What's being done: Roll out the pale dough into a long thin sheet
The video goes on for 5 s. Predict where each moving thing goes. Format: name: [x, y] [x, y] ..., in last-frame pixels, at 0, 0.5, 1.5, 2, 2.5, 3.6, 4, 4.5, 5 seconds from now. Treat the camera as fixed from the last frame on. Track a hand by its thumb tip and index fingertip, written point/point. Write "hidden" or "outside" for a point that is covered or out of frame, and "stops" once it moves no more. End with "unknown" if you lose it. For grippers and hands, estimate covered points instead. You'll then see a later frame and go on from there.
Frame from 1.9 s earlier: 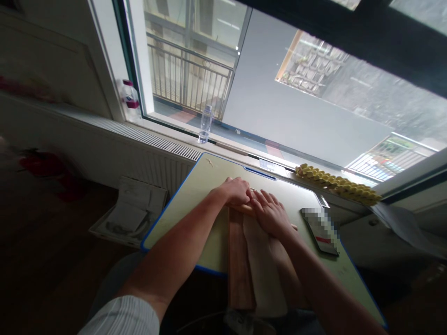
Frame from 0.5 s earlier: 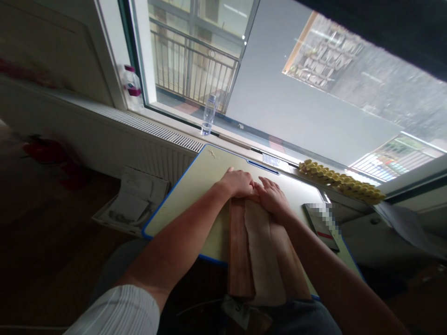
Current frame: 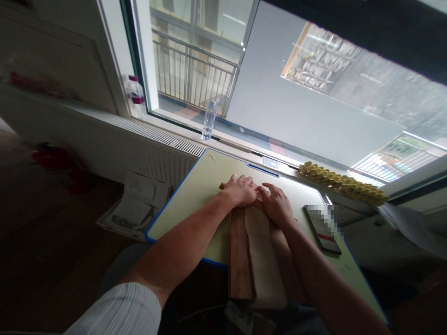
wooden rolling pin: [257, 202] [256, 202] [253, 209] [250, 209] [256, 217] [253, 206] [256, 212] [257, 214] [254, 202]
left hand: [257, 190]/[256, 191] [256, 191]/[256, 185] [253, 204]/[248, 194] [239, 191]/[236, 184] [241, 196]/[240, 192] [247, 187]/[243, 179] [247, 195]/[244, 188] [246, 198]/[244, 189] [247, 181]/[244, 175]
right hand: [261, 188]/[261, 185] [264, 197]/[264, 188] [265, 200]/[268, 191] [273, 206]/[274, 197] [282, 212]/[282, 205] [273, 198]/[275, 195] [275, 210]/[274, 200] [276, 216]/[272, 208] [273, 192]/[278, 189]

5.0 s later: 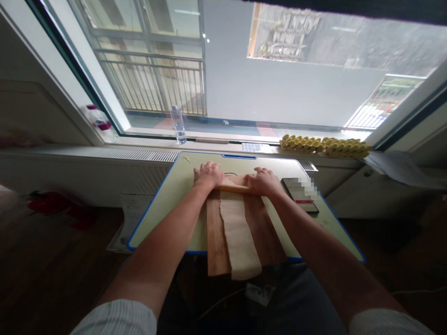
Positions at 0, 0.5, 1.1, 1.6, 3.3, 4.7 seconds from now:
wooden rolling pin: [235, 189] [235, 190] [233, 196] [233, 195] [231, 195] [228, 206]
left hand: [221, 171]/[220, 166] [221, 171]/[220, 169] [218, 181]/[218, 180] [218, 180]/[218, 176] [216, 182]/[216, 179] [207, 199]/[210, 192]
right hand: [248, 175]/[255, 170] [249, 174]/[256, 172] [251, 191]/[250, 188] [248, 192]/[247, 188] [246, 193]/[248, 190] [235, 186]/[234, 178]

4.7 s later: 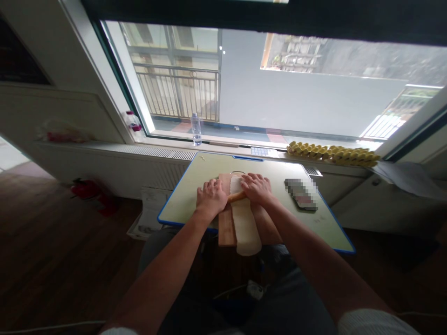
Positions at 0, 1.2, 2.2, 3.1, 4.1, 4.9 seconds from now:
wooden rolling pin: [236, 197] [233, 192] [236, 193] [230, 187] [237, 196] [245, 199]
left hand: [219, 189]/[222, 185] [220, 183]/[221, 181] [225, 187]/[224, 183] [219, 173]/[219, 172] [218, 183]/[217, 186] [229, 186]/[231, 181]
right hand: [243, 182]/[242, 176] [237, 175]/[240, 171] [242, 178]/[242, 175] [232, 168]/[239, 165] [256, 191]/[254, 183] [263, 193]/[261, 186]

